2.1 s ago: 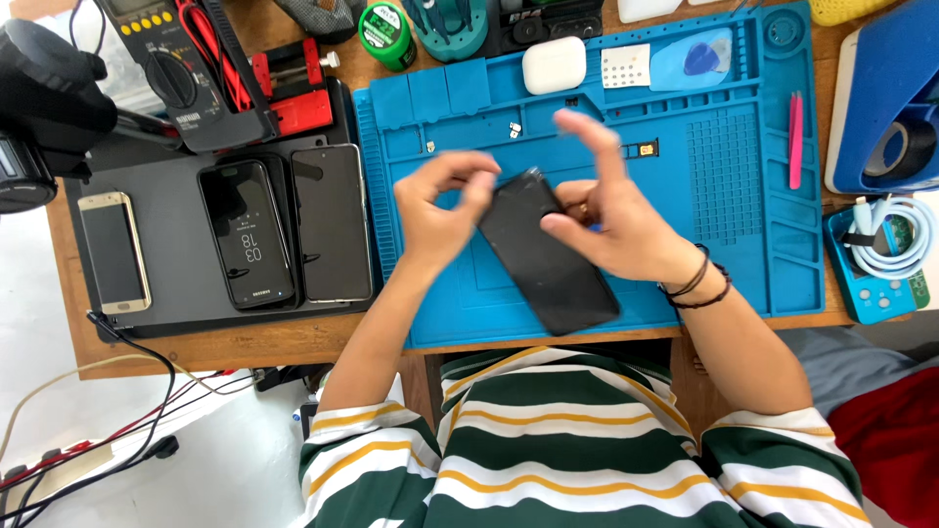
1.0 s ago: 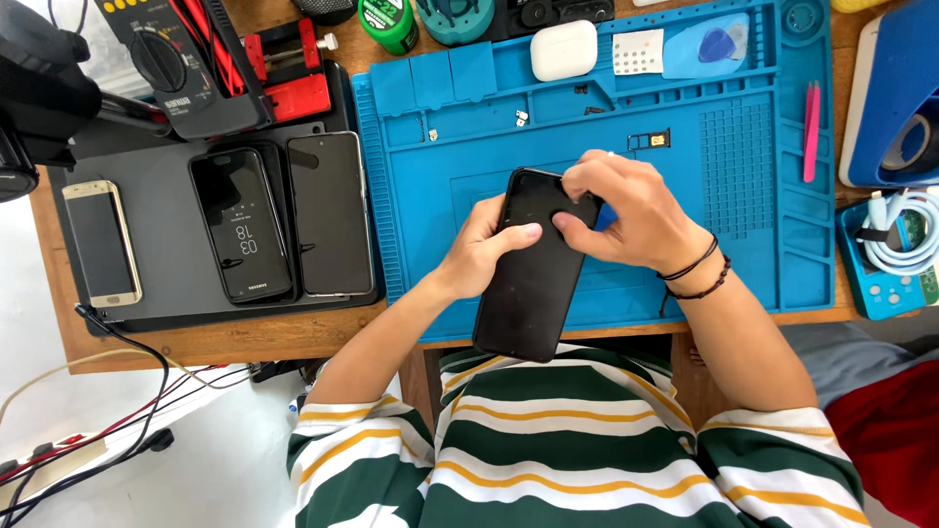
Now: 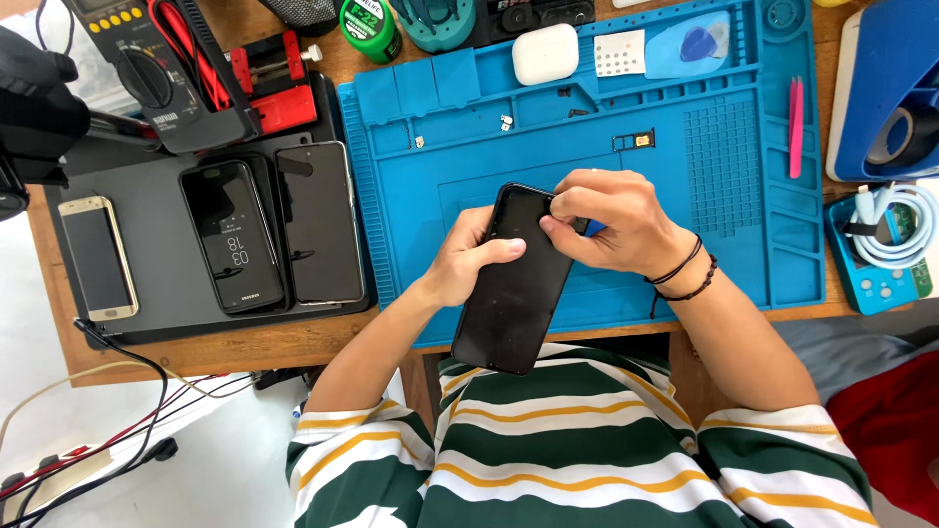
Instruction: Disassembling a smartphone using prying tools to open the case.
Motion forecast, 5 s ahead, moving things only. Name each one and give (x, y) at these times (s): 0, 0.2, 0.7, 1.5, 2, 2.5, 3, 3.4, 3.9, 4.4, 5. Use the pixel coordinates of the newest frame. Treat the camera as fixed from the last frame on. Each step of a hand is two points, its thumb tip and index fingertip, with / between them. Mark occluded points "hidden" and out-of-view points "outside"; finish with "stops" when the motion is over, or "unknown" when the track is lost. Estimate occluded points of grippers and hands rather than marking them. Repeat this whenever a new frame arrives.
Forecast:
black smartphone with cracked screen: (516, 280) (518, 267) (511, 246) (516, 259) (518, 257) (512, 242) (522, 249) stops
thin clear plastic pry piece: hidden hidden (627, 145) (587, 194) (607, 174) (628, 153) hidden hidden hidden hidden hidden
left hand: (525, 239)/(526, 250) (524, 230)/(525, 241) (513, 208)/(502, 226) (515, 223)/(507, 238) (511, 224)/(502, 239) (510, 210)/(502, 227) (516, 223)/(504, 239) (510, 216)/(500, 235) (519, 228)/(507, 245) (508, 220)/(499, 239) (520, 225)/(505, 245)
right hand: (545, 212)/(562, 228) (544, 206)/(565, 209) (548, 171)/(553, 153) (558, 180)/(563, 192) (583, 172)/(573, 175) (548, 169)/(545, 163) (567, 169)/(566, 172) (548, 172)/(540, 168) (564, 170)/(564, 176) (552, 174)/(551, 166) (558, 168)/(562, 177)

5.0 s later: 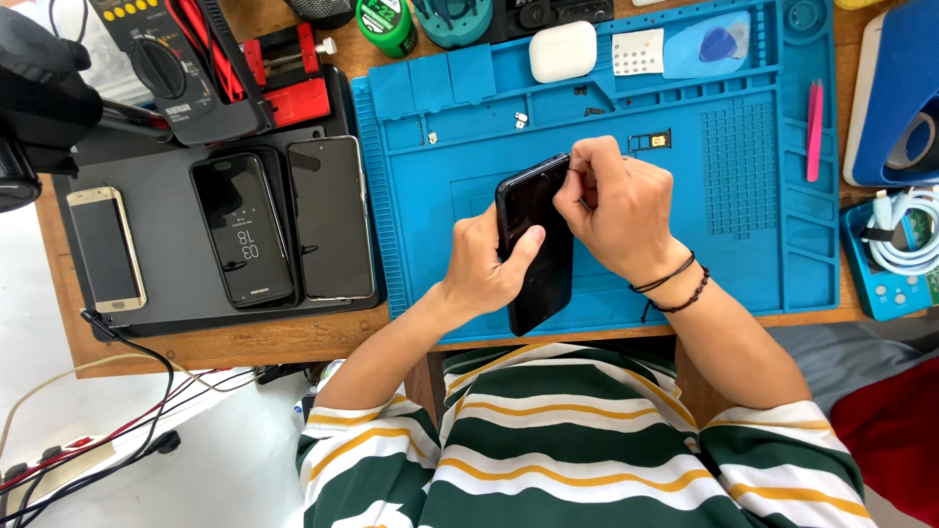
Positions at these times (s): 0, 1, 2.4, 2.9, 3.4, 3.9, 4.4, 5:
black smartphone with cracked screen: (537, 245) (535, 240) (536, 240) (537, 242) (540, 247) (522, 246) (512, 252) (538, 254)
thin clear plastic pry piece: hidden (640, 159) (569, 160) (584, 161) (588, 159) (582, 162) (599, 170) (597, 168)
left hand: (537, 222)/(521, 242) (531, 216)/(522, 232) (532, 219)/(517, 239) (528, 221)/(514, 242) (517, 213)/(530, 215) (517, 189)/(534, 165) (535, 198)/(552, 166) (514, 193)/(529, 175)
right hand: (575, 166)/(579, 175) (572, 165)/(567, 168) (572, 166)/(579, 161) (599, 151)/(590, 163) (607, 150)/(596, 158) (619, 154)/(612, 144) (577, 168)/(576, 152) (612, 151)/(597, 156)

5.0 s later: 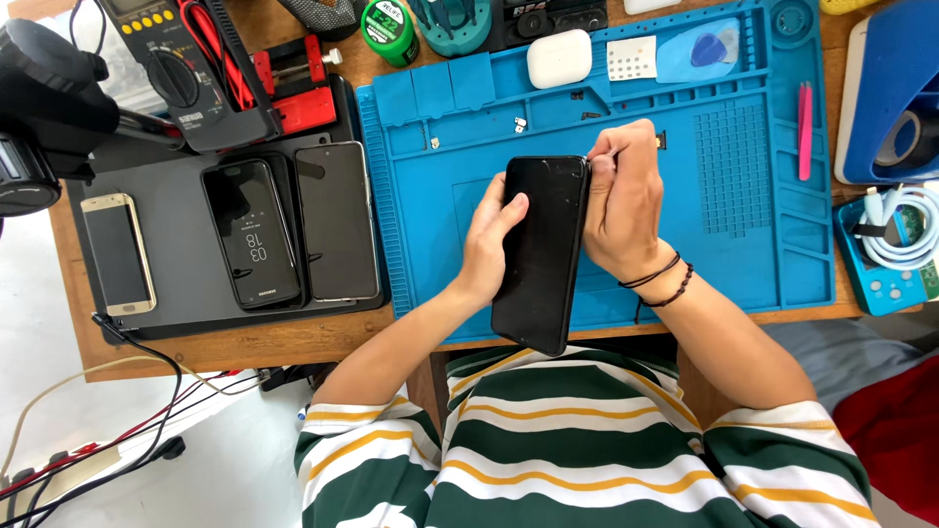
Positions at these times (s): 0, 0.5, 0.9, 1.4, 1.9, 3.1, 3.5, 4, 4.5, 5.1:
black smartphone with cracked screen: (540, 254) (541, 254) (539, 247) (539, 242) (529, 248) (519, 242) (534, 227) (527, 229) (520, 253) (522, 253)
thin clear plastic pry piece: (596, 169) (595, 168) (593, 167) (601, 163) (580, 156) (607, 163) hidden hidden hidden hidden
left hand: (516, 195)/(531, 178) (524, 193)/(537, 176) (523, 186)/(537, 172) (525, 184)/(539, 166) (535, 185)/(525, 159) (519, 183)/(530, 158) (504, 186)/(506, 158) (507, 181)/(503, 147) (533, 193)/(545, 182) (532, 191)/(538, 182)
right hand: (610, 153)/(596, 158) (607, 156)/(593, 168) (616, 160)/(607, 176) (616, 150)/(625, 179) (595, 155)/(578, 178) (609, 152)/(631, 169) (632, 140)/(606, 150) (587, 163)/(589, 154) (565, 204)/(581, 204) (571, 205)/(576, 206)

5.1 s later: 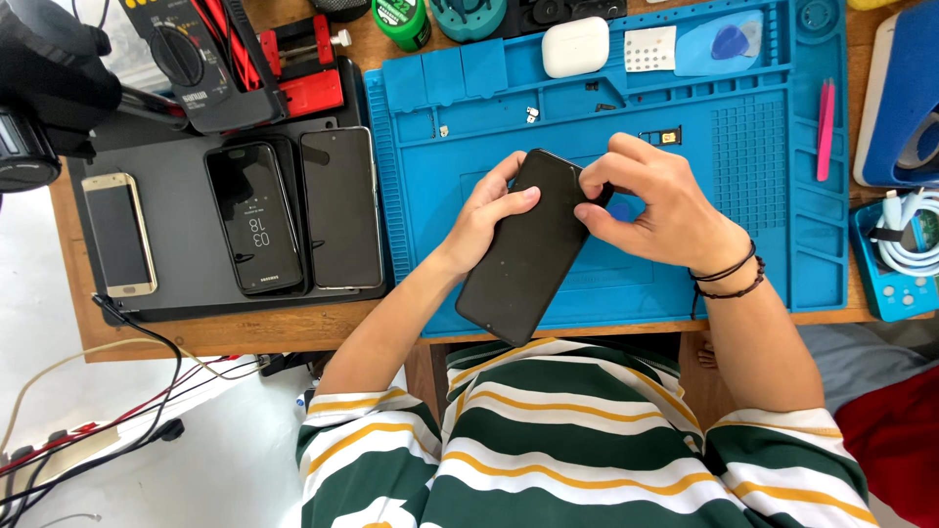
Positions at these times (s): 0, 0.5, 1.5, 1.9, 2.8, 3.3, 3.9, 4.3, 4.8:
black smartphone with cracked screen: (530, 248) (536, 254) (539, 244) (537, 226) (544, 242) stops
left hand: (543, 185)/(549, 176) (546, 191)/(549, 181) (541, 191)/(545, 176) (520, 182)/(515, 172) (540, 204)/(535, 184) (541, 206)/(535, 189) stops
right hand: (582, 201)/(587, 201) (583, 197)/(606, 214) (577, 196)/(616, 198) (661, 120)/(645, 101) (599, 169)/(580, 154) stops

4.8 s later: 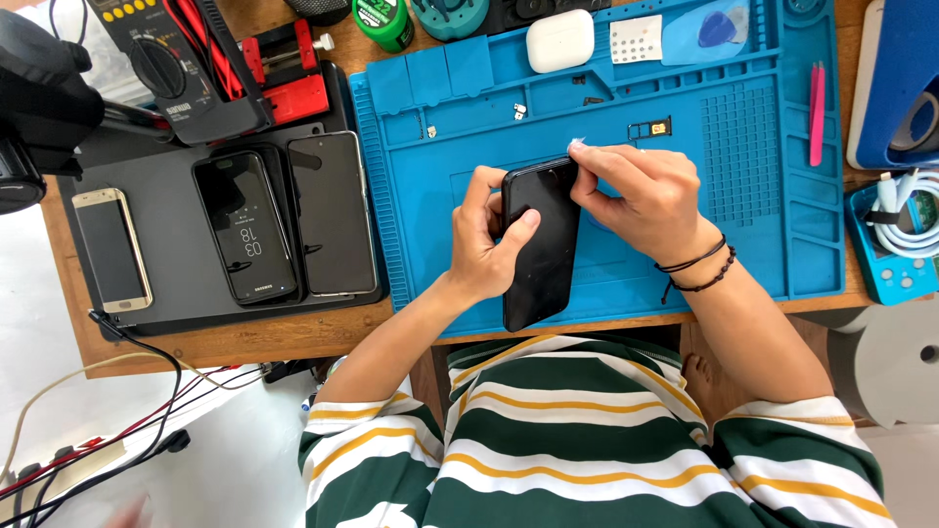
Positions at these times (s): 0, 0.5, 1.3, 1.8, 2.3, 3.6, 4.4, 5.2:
black smartphone with cracked screen: (540, 243) (538, 231) (543, 228) (539, 225) (543, 222) (545, 253) (533, 241) (534, 236)
thin clear plastic pry piece: (577, 144) (587, 130) (588, 143) (589, 151) hidden (593, 173) (589, 153) hidden
left hand: (530, 210)/(523, 194) (517, 201)/(509, 186) (530, 204)/(520, 185) (514, 197)/(507, 182) (529, 201)/(515, 184) (515, 202)/(520, 190) (504, 188)/(502, 158) (503, 189)/(496, 157)
right hand: (588, 162)/(570, 154) (603, 142)/(581, 135) (585, 146)/(585, 156) (606, 145)/(609, 150) (581, 139)/(582, 142) (613, 160)/(612, 163) (599, 150)/(629, 172) (617, 126)/(590, 125)

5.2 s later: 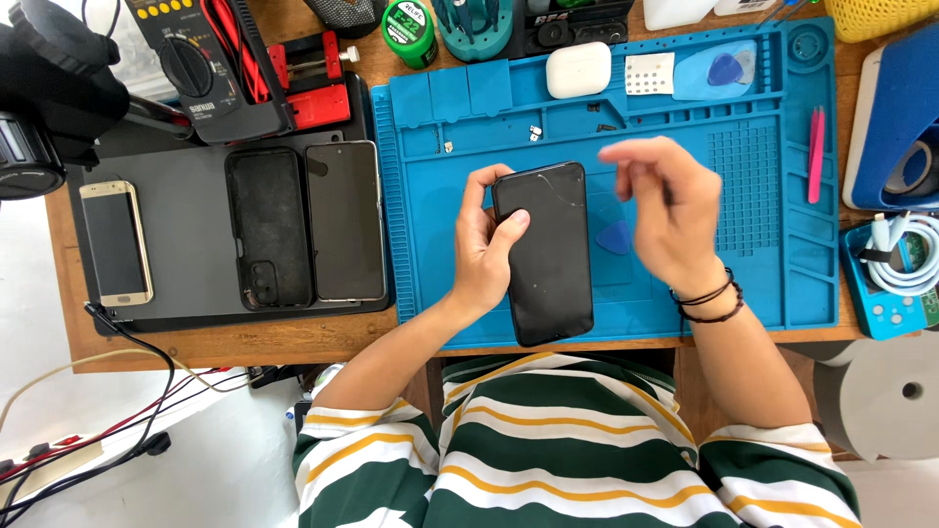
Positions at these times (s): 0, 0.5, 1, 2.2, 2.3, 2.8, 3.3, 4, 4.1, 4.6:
left hand: (519, 208)/(514, 177) (521, 213)/(524, 180) (520, 221)/(522, 188) (514, 214)/(513, 182) (514, 214)/(513, 182) (518, 212)/(515, 182) (517, 217)/(516, 187) (517, 211)/(516, 180) (521, 216)/(520, 185) (532, 220)/(532, 189)
right hand: (635, 155)/(609, 153) (578, 200)/(585, 196) (575, 211)/(600, 197) (569, 199)/(587, 188) (570, 197)/(586, 186) (571, 198)/(586, 190) (576, 202)/(587, 194) (575, 192)/(595, 176) (595, 186)/(612, 167) (643, 179)/(622, 164)

